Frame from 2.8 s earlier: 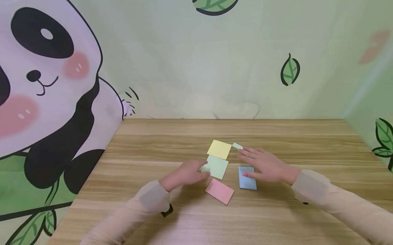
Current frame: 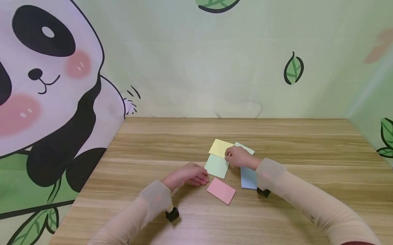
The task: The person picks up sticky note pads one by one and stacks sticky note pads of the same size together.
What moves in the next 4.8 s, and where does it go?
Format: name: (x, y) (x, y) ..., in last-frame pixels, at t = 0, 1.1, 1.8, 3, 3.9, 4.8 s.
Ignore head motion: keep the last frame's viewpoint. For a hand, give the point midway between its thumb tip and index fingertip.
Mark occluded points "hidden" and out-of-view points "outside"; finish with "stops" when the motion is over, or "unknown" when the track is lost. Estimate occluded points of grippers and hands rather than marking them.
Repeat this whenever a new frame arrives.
left hand: (205, 171) (202, 168) (201, 165) (203, 161) (201, 156) (202, 162)

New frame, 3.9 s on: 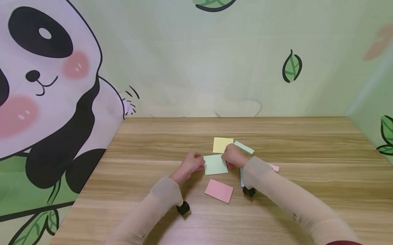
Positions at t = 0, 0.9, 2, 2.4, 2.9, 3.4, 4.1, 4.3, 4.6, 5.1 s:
green square sticky note pad: (216, 165) (215, 165) (212, 165) (209, 165) stops
left hand: (201, 156) (201, 161) (198, 160) (196, 160) (197, 158) (197, 159) (203, 150) (207, 148) (214, 150) (222, 152)
right hand: (221, 156) (221, 156) (220, 157) (217, 158) (216, 159) (215, 160) (224, 148) (228, 147) (230, 145) (229, 142)

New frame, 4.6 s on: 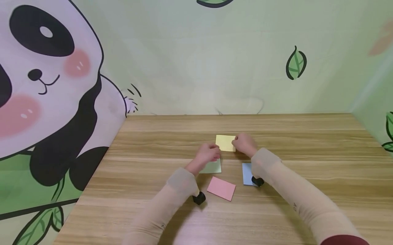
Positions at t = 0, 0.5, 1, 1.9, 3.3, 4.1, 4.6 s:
yellow square sticky note pad: (225, 143) (225, 143) (224, 143) (227, 144) (231, 147) stops
left hand: (216, 147) (223, 150) (227, 151) (223, 150) stops
right hand: (232, 142) (231, 140) (223, 139) (232, 140) (236, 141) stops

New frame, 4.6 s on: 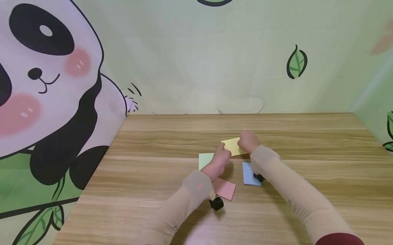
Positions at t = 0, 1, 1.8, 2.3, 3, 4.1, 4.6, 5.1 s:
yellow square sticky note pad: (233, 146) (236, 148) (241, 153) stops
right hand: (236, 142) (238, 142) (244, 147) (243, 148) (244, 145) (245, 150) (245, 149) (242, 143)

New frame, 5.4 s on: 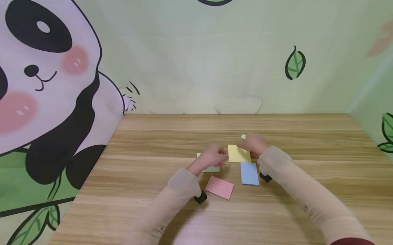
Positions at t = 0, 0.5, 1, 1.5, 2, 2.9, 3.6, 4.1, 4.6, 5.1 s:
yellow square sticky note pad: (239, 153) (239, 153) (238, 154) (237, 155) (238, 152) (225, 158) (215, 163) (212, 162) stops
left hand: (223, 156) (224, 168) (231, 185) (231, 191) (230, 192) (227, 196) (226, 201) (226, 202) (227, 201) (212, 178)
right hand: (236, 145) (230, 145) (228, 144) (227, 144) (227, 144) (214, 149) (205, 154) (203, 152) (203, 154) (210, 148)

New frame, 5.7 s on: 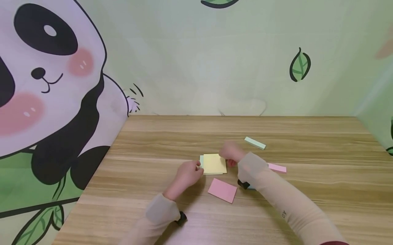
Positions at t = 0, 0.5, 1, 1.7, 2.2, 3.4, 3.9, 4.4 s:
right hand: (220, 152) (221, 153) (219, 155) (220, 151) (218, 151) (222, 160) (220, 162) (221, 153)

